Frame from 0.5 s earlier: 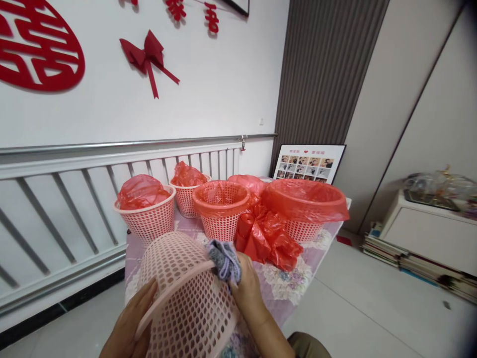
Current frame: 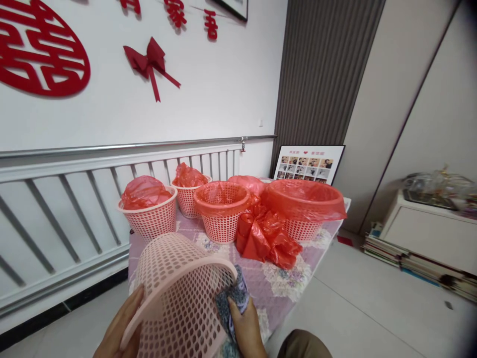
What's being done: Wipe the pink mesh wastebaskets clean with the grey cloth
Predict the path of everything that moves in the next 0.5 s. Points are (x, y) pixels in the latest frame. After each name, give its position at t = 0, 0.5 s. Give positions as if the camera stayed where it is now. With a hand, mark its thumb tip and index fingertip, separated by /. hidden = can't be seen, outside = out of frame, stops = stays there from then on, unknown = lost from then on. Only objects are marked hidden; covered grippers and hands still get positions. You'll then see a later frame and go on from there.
pink mesh wastebasket: (181, 295) (193, 292)
grey cloth: (233, 299) (204, 252)
left hand: (137, 325)/(142, 292) (149, 323)/(149, 292)
right hand: (231, 298)/(233, 289) (210, 255)/(206, 246)

